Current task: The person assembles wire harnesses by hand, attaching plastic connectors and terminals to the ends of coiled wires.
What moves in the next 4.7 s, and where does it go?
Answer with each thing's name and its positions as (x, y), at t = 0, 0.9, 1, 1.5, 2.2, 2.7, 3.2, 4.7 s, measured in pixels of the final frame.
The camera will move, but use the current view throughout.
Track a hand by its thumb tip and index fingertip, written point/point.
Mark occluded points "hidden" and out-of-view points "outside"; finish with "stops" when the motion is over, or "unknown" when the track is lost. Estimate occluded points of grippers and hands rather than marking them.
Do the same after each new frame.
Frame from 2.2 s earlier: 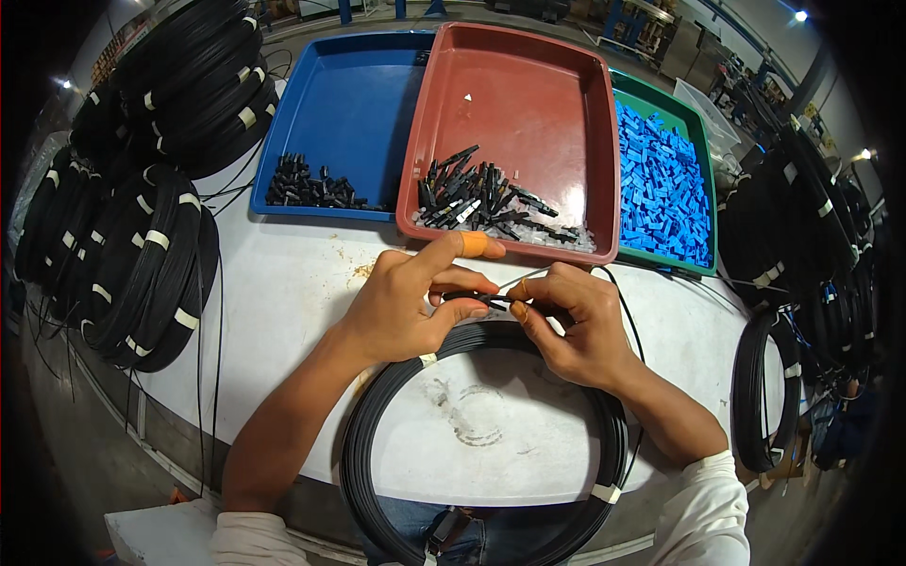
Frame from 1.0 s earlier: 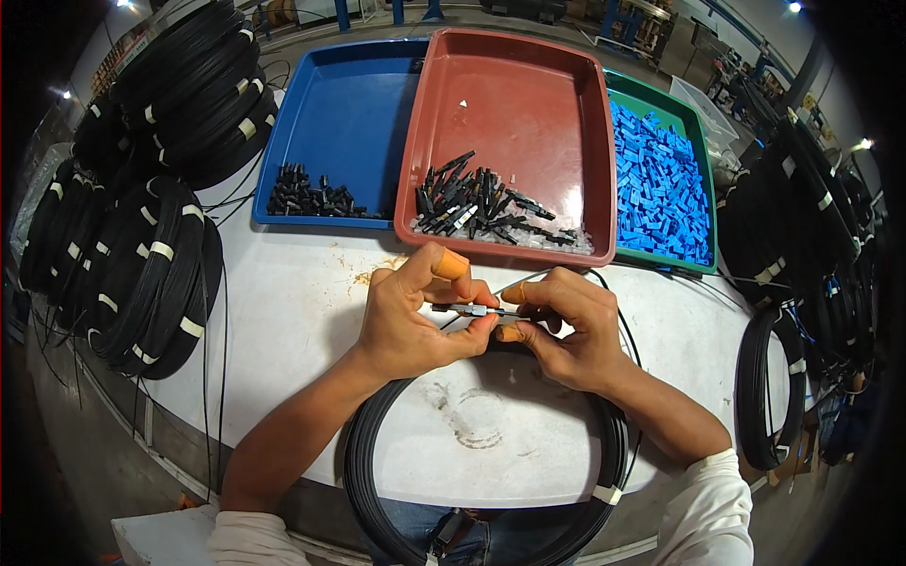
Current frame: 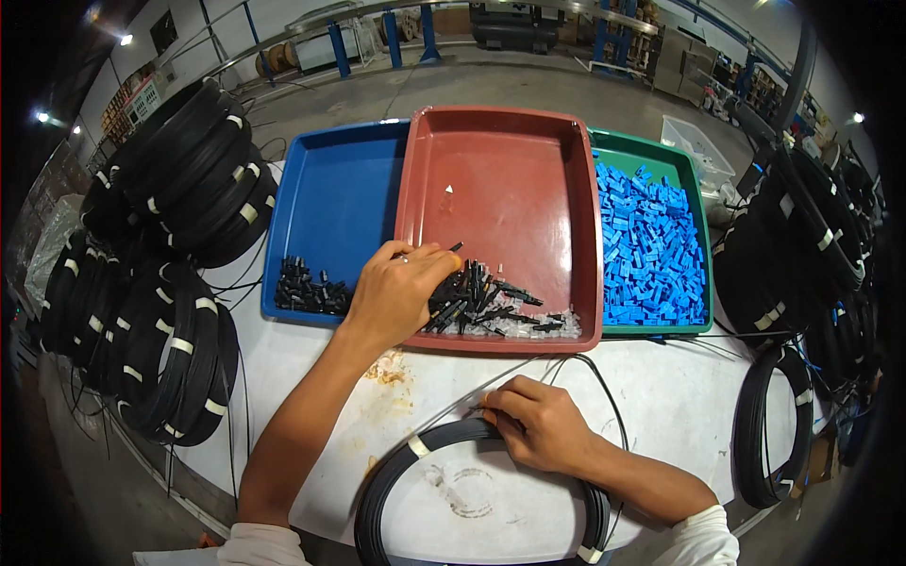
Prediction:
black connector body: hidden (463, 263) (455, 263) (447, 350) (461, 380) (468, 389) (470, 391) (467, 415)
left hand: (424, 278)/(451, 265) (452, 271)/(473, 239) (451, 279)/(460, 231) (445, 370)/(446, 326) (452, 390)/(447, 337) (444, 390)/(465, 349) (448, 392)/(465, 368) (463, 419)/(459, 355)
right hand: (491, 421)/(487, 406) (490, 425)/(484, 409) (490, 419)/(485, 406) (494, 394)/(489, 383) (504, 391)/(500, 373) (502, 392)/(496, 377) (500, 394)/(496, 381) (491, 418)/(489, 408)

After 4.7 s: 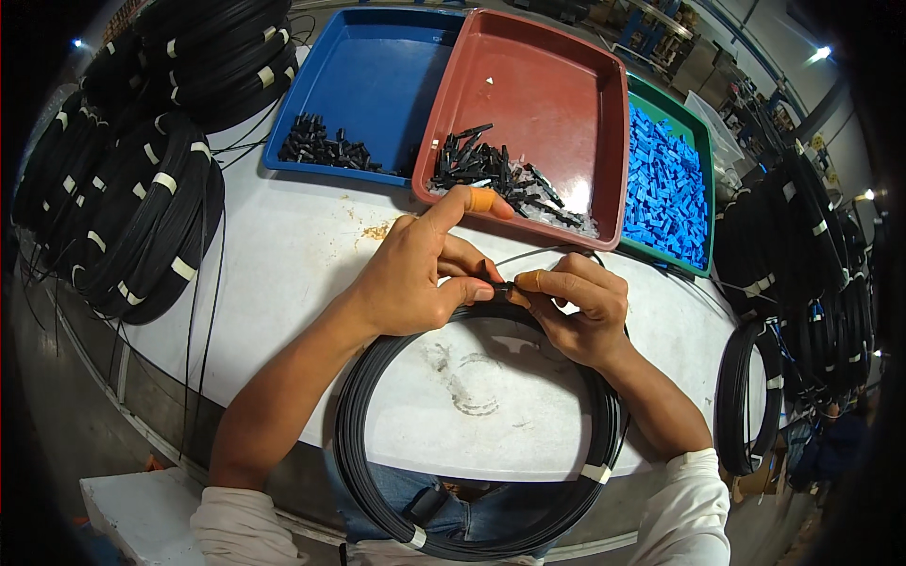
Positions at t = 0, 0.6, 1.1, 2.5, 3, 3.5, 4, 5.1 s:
coil of black cable: (488, 310) (501, 308) (499, 310) (488, 305) (501, 309) (501, 304) (504, 318) (504, 320)
black connector body: (493, 287) (487, 274) (487, 277) (467, 256) (496, 271) (501, 261) (512, 290) (523, 287)
left hand: (487, 291)/(499, 213) (503, 285)/(497, 249) (502, 282)/(491, 258) (467, 250)/(450, 240) (488, 265)/(463, 233) (504, 274)/(486, 216) (496, 294)/(500, 284) (513, 298)/(514, 284)
right hand: (514, 298)/(520, 281) (528, 286)/(532, 273) (527, 293)/(528, 278) (517, 291)/(529, 261) (539, 292)/(535, 284) (523, 281)/(538, 273) (527, 299)/(536, 284) (545, 298)/(548, 286)

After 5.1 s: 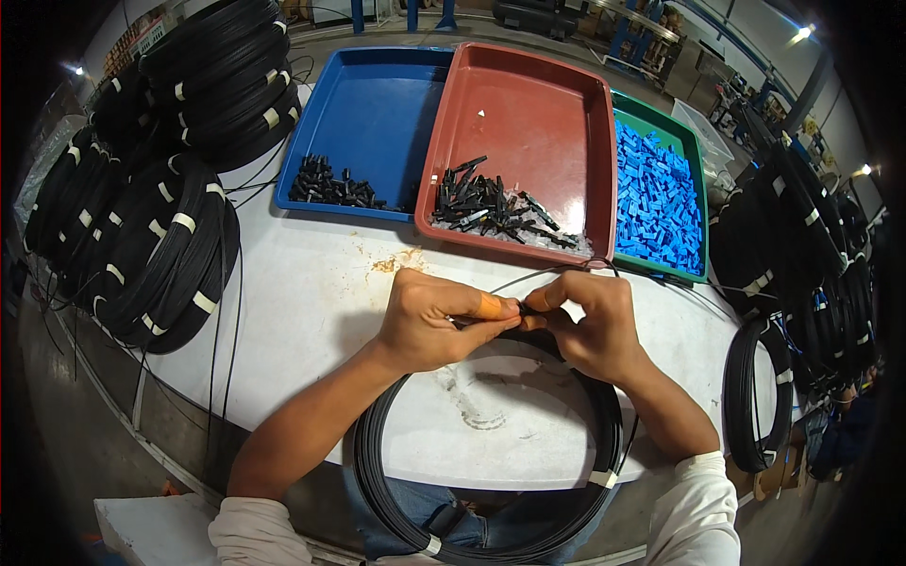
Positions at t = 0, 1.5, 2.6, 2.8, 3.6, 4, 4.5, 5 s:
coil of black cable: (503, 340) (495, 329) (497, 326) (472, 330) (477, 328) (474, 330) (487, 325) (498, 326)
black connector body: (518, 308) (500, 308) (486, 328) (473, 335) hidden hidden (491, 294) (511, 290)
left hand: (509, 319)/(508, 306) (494, 313)/(476, 227) (480, 331)/(497, 282) (496, 289)/(501, 261) (529, 227)/(539, 225) (526, 228)/(533, 230) (481, 217)/(480, 214) (481, 292)/(475, 250)
right hand: (540, 317)/(540, 305) (548, 324)/(522, 308) (530, 363)/(493, 330) (516, 365)/(493, 334) (503, 362)/(485, 341) (502, 365)/(487, 337) (529, 326)/(505, 299) (548, 305)/(527, 291)

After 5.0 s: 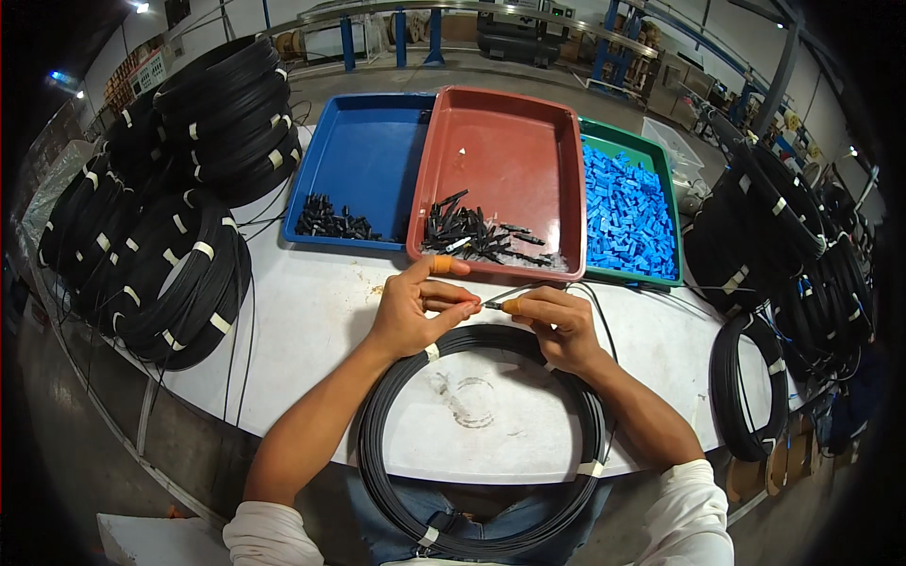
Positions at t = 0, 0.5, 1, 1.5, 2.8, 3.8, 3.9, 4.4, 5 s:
coil of black cable: (484, 337) (482, 336) (486, 338) (482, 339) (491, 341) (454, 349) (451, 349) (455, 345) (481, 335)
black connector body: (494, 304) (496, 309) (490, 319) (489, 313) (478, 323) (456, 324) (455, 326) (459, 320) (488, 306)
left hand: (468, 308)/(462, 272) (474, 316)/(461, 272) (472, 324)/(466, 291) (475, 317)/(469, 278) (457, 328)/(475, 287) (611, 233)/(628, 225) (621, 230)/(633, 222) (615, 225)/(626, 220) (494, 254)/(494, 212)
right hand: (529, 317)/(507, 304) (526, 323)/(508, 308) (528, 330)/(505, 316) (527, 326)/(506, 312) (509, 330)/(491, 314) (469, 341)/(470, 325) (466, 341)/(467, 325) (474, 332)/(468, 319) (505, 319)/(498, 305)

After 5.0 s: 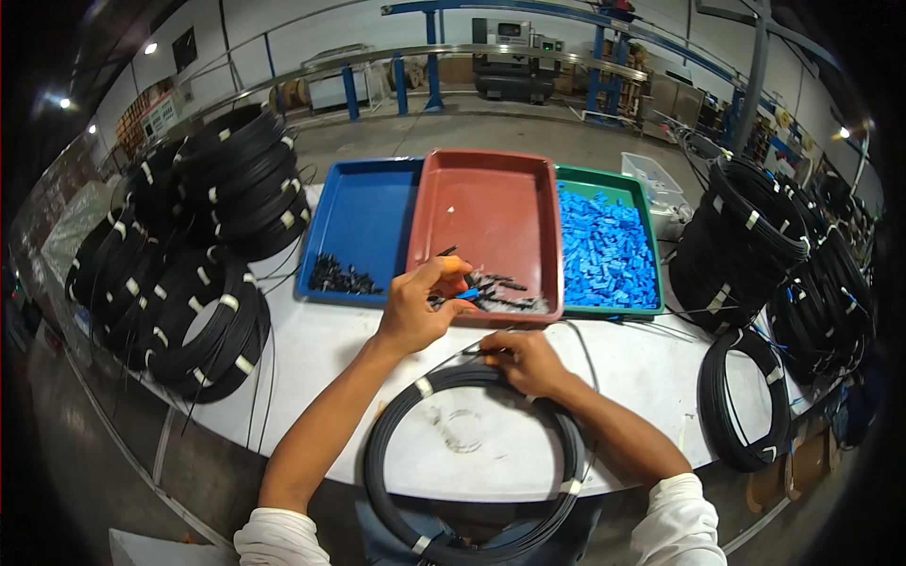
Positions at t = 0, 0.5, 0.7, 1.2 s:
blue plastic connector housing: (469, 294) (432, 327) (436, 335) (450, 356)
left hand: (472, 305)/(468, 270) (442, 338)/(423, 297) (444, 347)/(430, 306) (455, 367)/(447, 325)

